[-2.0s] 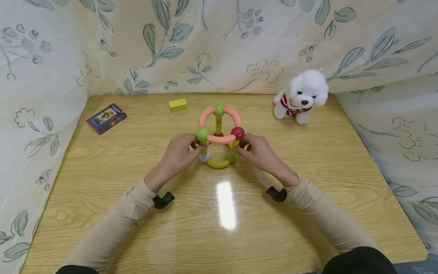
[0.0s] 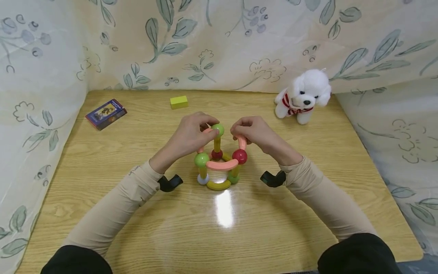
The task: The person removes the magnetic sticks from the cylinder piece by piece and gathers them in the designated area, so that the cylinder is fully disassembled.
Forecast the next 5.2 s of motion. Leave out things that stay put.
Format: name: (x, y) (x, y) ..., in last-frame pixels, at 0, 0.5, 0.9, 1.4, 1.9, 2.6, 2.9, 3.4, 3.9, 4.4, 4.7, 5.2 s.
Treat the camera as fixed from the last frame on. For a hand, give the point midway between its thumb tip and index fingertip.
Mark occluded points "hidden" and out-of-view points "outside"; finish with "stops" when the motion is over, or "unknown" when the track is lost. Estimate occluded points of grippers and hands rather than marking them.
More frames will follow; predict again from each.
pink curved magnetic stick: (242, 142) (243, 145) (242, 145) (243, 151) (238, 162) (236, 161) (236, 161) (267, 153) (283, 145) (287, 144) (289, 149) (289, 149)
red magnetic ball: (240, 157) (240, 157) (240, 157) (234, 157) (224, 158) stops
yellow straight magnetic stick: (236, 170) (236, 170) (236, 170) (231, 170) (219, 171) stops
pink curved magnetic stick: (222, 166) (222, 166) (222, 166) (214, 157) (208, 146) hidden hidden hidden hidden hidden (209, 149) (210, 147)
pink curved magnetic stick: (206, 134) (206, 134) (203, 137) (207, 127) (223, 120) stops
green magnetic ball: (218, 130) (217, 129) (218, 130) (225, 126) (241, 130) stops
left hand: (220, 128) (217, 124) (194, 157) (203, 161) (204, 141) (228, 157) (227, 158) (222, 158) (224, 157) (224, 157) (212, 146) (209, 146)
right hand: (233, 133) (237, 139) (247, 158) (237, 171) (233, 170) (232, 163) (231, 163) (270, 156) (288, 155) (284, 155) (255, 160) (216, 163)

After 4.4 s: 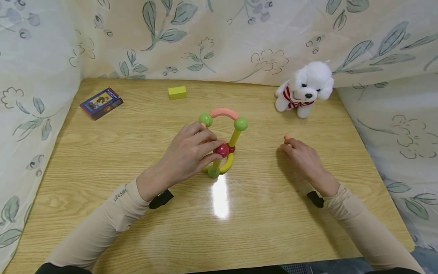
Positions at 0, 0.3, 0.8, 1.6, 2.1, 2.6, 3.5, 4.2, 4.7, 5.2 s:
red magnetic ball: (222, 150) (223, 150) (223, 151) (235, 147) stops
yellow straight magnetic stick: (217, 164) (217, 164) (218, 162) (232, 159) stops
pink curved magnetic stick: hidden (210, 142) (210, 141) (220, 146) (221, 147) (222, 148) hidden hidden (206, 144) (206, 144)
pink curved magnetic stick: (224, 112) (224, 112) (226, 112) (215, 110) stops
green magnetic ball: (241, 124) (241, 124) (242, 124) (233, 112) stops
left hand: (225, 151) (212, 140) (209, 139) (219, 146) (222, 148) (224, 149) (218, 145) (210, 147) (196, 140) (230, 165)
right hand: (285, 149) (256, 154) (215, 157) (234, 159) (232, 147) (231, 149) (235, 147) stops

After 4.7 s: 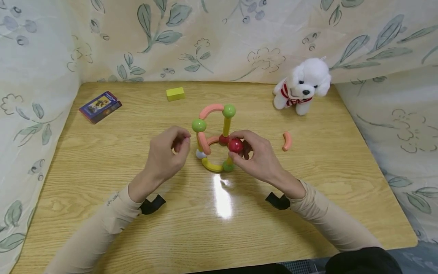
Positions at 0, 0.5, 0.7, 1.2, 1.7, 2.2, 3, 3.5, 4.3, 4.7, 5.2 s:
red magnetic ball: (235, 145) (232, 148) (232, 147) (234, 146) (232, 147) (231, 146) (241, 139) (272, 135) (272, 139) stops
pink curved magnetic stick: (204, 143) (204, 143) (204, 143) (204, 143) (204, 143) (204, 143) (204, 143) (204, 143) (204, 143) (205, 148) (211, 150)
pink curved magnetic stick: (210, 108) (210, 108) (210, 108) (210, 108) (210, 108) (210, 108) (210, 108) (210, 108) (210, 108) (203, 112) (200, 116)
green magnetic ball: (229, 111) (229, 111) (229, 111) (229, 111) (229, 111) (229, 111) (229, 111) (229, 111) (229, 111) (221, 111) (213, 111)
left hand: (193, 141) (228, 164) (229, 166) (220, 168) (196, 145) (203, 145) (203, 145) (200, 147) (201, 148) (200, 152) (205, 156)
right hand: (232, 146) (232, 147) (232, 148) (232, 148) (231, 148) (230, 148) (242, 138) (275, 133) (250, 146) (228, 163) (232, 159)

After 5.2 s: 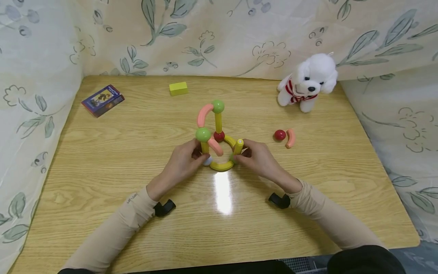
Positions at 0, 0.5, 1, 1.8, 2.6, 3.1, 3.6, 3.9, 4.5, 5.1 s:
red magnetic ball: (279, 135) (279, 135) (279, 135) (279, 135) (279, 135) (279, 135) (279, 135) (245, 149) (248, 149) (250, 150)
yellow straight magnetic stick: (238, 147) (240, 147) (239, 147) (240, 147) (314, 123) (315, 133) (319, 137) (322, 139) stops
pink curved magnetic stick: (215, 146) (215, 145) (215, 145) (215, 145) (215, 145) (215, 145) (215, 145) (218, 146) (223, 146) (231, 145)
pink curved magnetic stick: (204, 112) (204, 112) (204, 112) (204, 112) (204, 112) (204, 112) (204, 112) (204, 114) (205, 118) (209, 119)
right hand: (235, 156) (236, 155) (236, 156) (236, 156) (313, 131) (326, 133) unknown

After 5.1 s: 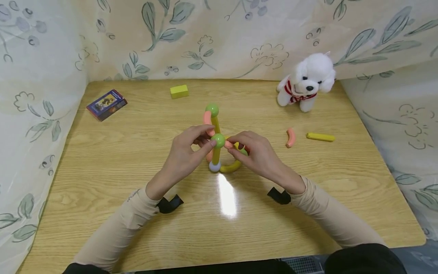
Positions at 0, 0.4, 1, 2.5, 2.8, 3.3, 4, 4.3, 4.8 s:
pink curved magnetic stick: (229, 145) (228, 144) (228, 143) (228, 144) (257, 136) (280, 140) (285, 140) stops
right hand: (229, 147) (228, 143) (225, 146) (227, 145) (255, 125) (281, 129) (266, 128) (227, 149) (216, 155)

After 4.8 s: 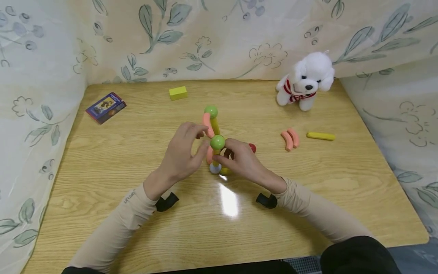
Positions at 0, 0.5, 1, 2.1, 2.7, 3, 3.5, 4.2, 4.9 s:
pink curved magnetic stick: (207, 123) (206, 128) (210, 132) (221, 130) (222, 131) (224, 130) (224, 130) (220, 147) (230, 134)
green magnetic ball: (211, 112) (209, 114) (208, 116) (202, 129) hidden hidden hidden (210, 129) (232, 121)
left hand: (209, 135) (215, 128) (213, 131) (208, 143) (222, 130) (222, 133) (221, 133) (218, 138) unknown
right hand: (216, 156) (217, 159) (224, 159) (237, 142) (236, 129) (236, 131) (239, 131) stops

